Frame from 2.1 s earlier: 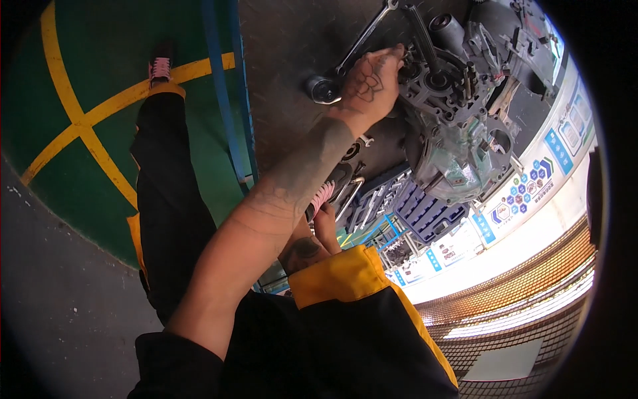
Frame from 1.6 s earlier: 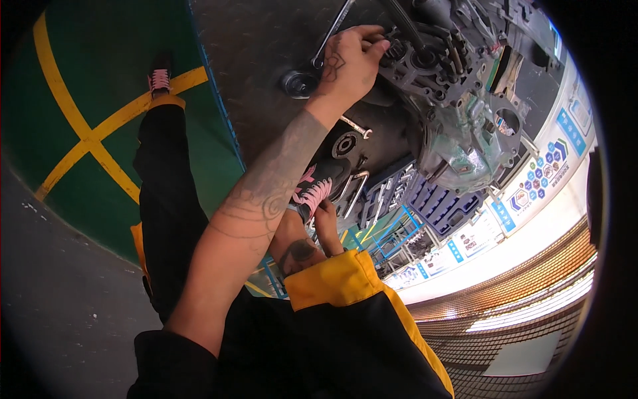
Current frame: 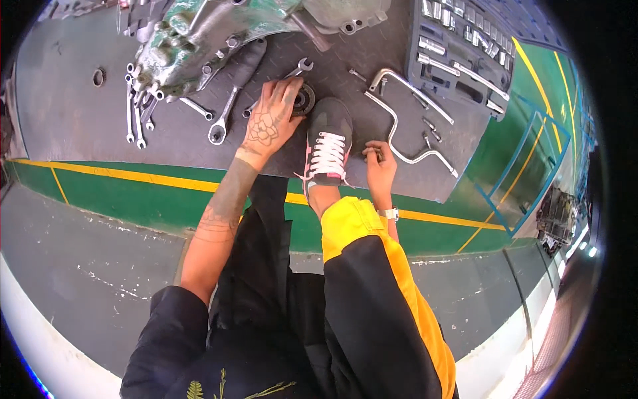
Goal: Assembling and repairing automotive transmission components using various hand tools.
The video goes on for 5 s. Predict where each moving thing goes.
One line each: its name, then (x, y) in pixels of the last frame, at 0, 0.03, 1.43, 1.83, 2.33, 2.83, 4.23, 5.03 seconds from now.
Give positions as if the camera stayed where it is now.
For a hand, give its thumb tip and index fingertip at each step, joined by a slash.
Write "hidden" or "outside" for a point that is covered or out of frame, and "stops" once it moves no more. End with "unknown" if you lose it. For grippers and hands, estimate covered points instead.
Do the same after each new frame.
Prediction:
round dark gear hub: (301, 99) (303, 100) (90, 28) stops
small metal sleeve ring: (99, 77) (99, 77) (99, 77) (103, 69) (98, 36) (99, 38) hidden hidden
left hand: (302, 118)/(306, 83) (302, 119)/(305, 88) (98, 61)/(84, 61) (116, 64)/(104, 57) (113, 31)/(102, 26) (98, 35)/(91, 39) (133, 72)/(136, 55) (161, 97)/(130, 90)
right hand: (371, 150)/(370, 145) (372, 151)/(370, 146) (384, 153)/(380, 151) (387, 147)/(383, 148) (385, 150)/(382, 150) (384, 151)/(380, 152) (384, 156)/(380, 154) (379, 148)/(382, 140)

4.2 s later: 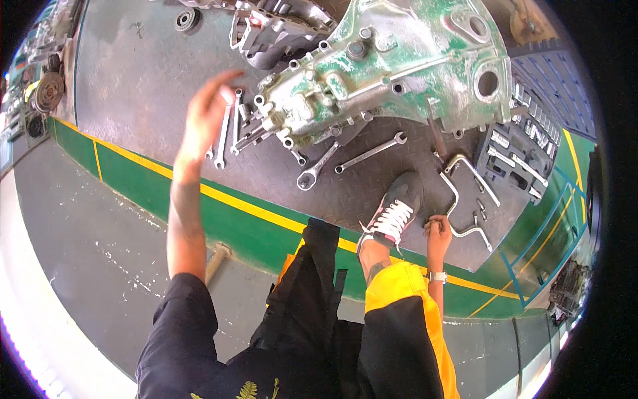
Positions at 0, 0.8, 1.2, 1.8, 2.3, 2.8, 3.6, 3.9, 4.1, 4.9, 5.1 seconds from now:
green and silver transmission housing: (379, 70) (379, 70) (379, 70) (379, 70) (379, 70) (394, 57) (401, 65) (397, 84) (366, 81) (417, 96) (407, 72)
left hand: (237, 95)/(235, 75) (255, 128)/(225, 111) (312, 189)/(308, 171) (283, 139)/(241, 102) (301, 143)/(247, 110) (275, 146)/(256, 116) (290, 176)/(277, 179) (294, 192)/(284, 193) (304, 199)/(296, 203) (346, 207)/(339, 209) (341, 205)/(334, 207)
right hand: (435, 221)/(431, 220) (433, 215)/(437, 208) (446, 196)/(450, 198) (445, 172)/(452, 170) (450, 172)/(457, 167) outside outside (449, 1)/outside (546, 146)/(551, 135) (435, 207)/(446, 196) (380, 154)/(382, 145)

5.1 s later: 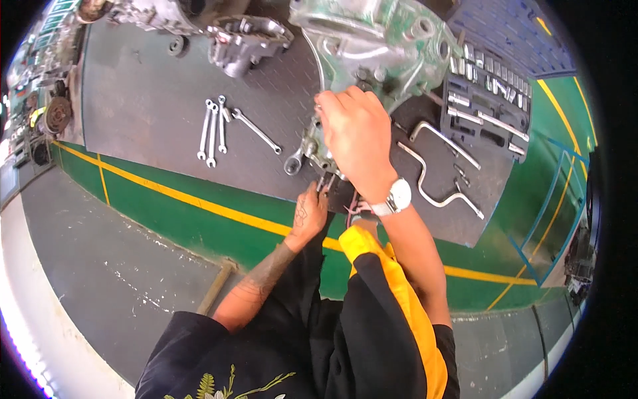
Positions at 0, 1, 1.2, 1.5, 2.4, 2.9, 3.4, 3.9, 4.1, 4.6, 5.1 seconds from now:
green and silver transmission housing: (364, 65) (371, 79) stops
steel bolt: (371, 145) (333, 104) (332, 104) hidden hidden hidden hidden hidden hidden hidden hidden
steel bolt: hidden hidden hidden hidden (459, 176) (408, 149) hidden hidden hidden hidden hidden
left hand: (323, 190)/(317, 193) (319, 117)/(319, 97) (330, 117)/(327, 97) (331, 115)/(331, 92) (402, 181)/(410, 162) (369, 157)/(375, 141) (326, 111)/(328, 98) (324, 108)/(326, 95) (329, 107)/(331, 90) (319, 101)/(326, 86) (432, 171)/(445, 163)
right hand: (328, 121)/(326, 113) (336, 114)/(336, 105) (342, 112)/(340, 106) (341, 119)/(342, 103) (459, 182)/(467, 179) (416, 160)/(421, 148) (334, 115)/(335, 111) (331, 114)/(332, 109) (335, 117)/(333, 108) (466, 193)/(473, 195) (447, 155)/(453, 152)

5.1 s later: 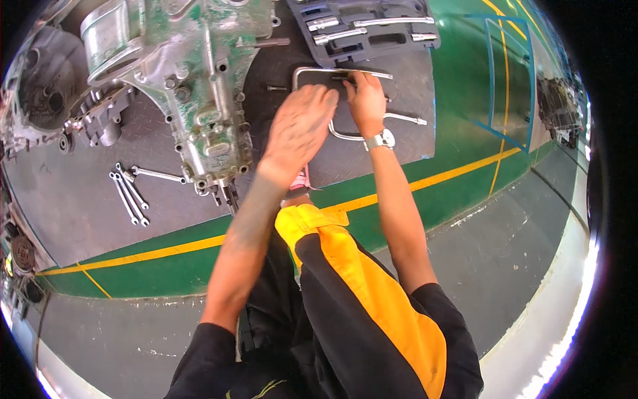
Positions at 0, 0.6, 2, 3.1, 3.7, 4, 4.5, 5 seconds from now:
steel bolt: (340, 78) hidden (179, 147) hidden (248, 213) (225, 202) (197, 187) hidden
long steel bolt: hidden (316, 88) (316, 88) (316, 88) (316, 88) (315, 94) (197, 205) (177, 212)
left hand: (324, 113)/(330, 96) (195, 166)/(189, 142) (180, 153)/(173, 142) (203, 196)/(204, 180) (255, 220)/(251, 211) (306, 103)/(300, 94) (220, 198)/(200, 192) (217, 185)/(199, 168)
right hand: (346, 83)/(352, 76) (236, 178)/(226, 136) (374, 129)/(386, 123) (382, 121)/(390, 119) (345, 102)/(352, 92) (320, 91)/(323, 82) (219, 190)/(211, 175) (226, 183)/(211, 173)

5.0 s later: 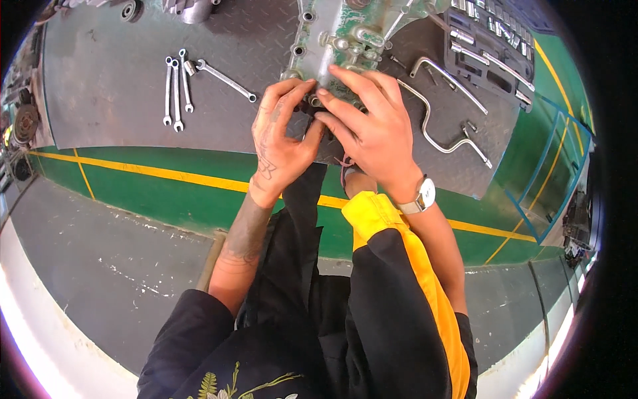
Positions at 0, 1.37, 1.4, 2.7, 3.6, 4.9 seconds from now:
green and silver transmission housing: (344, 25) (369, 5) (370, 1) (355, 18) (367, 3) (360, 3)
long steel bolt: (316, 100) (359, 125) (362, 122) (363, 122) hidden hidden
right hand: (331, 115)/(327, 94) (359, 136)/(371, 117) (363, 136)/(374, 118) (373, 140)/(377, 127) (355, 132)/(361, 110) (468, 88)/(476, 90)

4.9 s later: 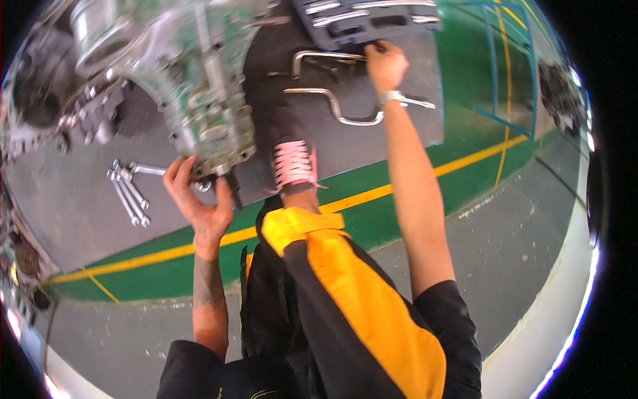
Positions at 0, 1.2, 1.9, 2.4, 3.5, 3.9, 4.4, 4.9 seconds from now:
green and silver transmission housing: (189, 65) (204, 102) (202, 106) (206, 108) (201, 77) (200, 80) (206, 74) (191, 65)
long steel bolt: hidden (270, 164) (278, 164) (255, 155) (231, 34) (230, 49) (194, 86) (165, 105)
left hand: (217, 179)/(193, 155) (263, 170)/(264, 148) (270, 176)/(264, 149) (259, 175)/(225, 156) (245, 176)/(219, 155) (242, 175)/(217, 157) (248, 173)/(225, 156) (253, 176)/(231, 153)
right hand: (369, 47)/(379, 43) (277, 178)/(278, 160) (276, 175)/(281, 159) (262, 164)/(260, 146) (238, 35)/(245, 29) (236, 54)/(230, 42) (214, 79)/(186, 67) (180, 103)/(167, 96)

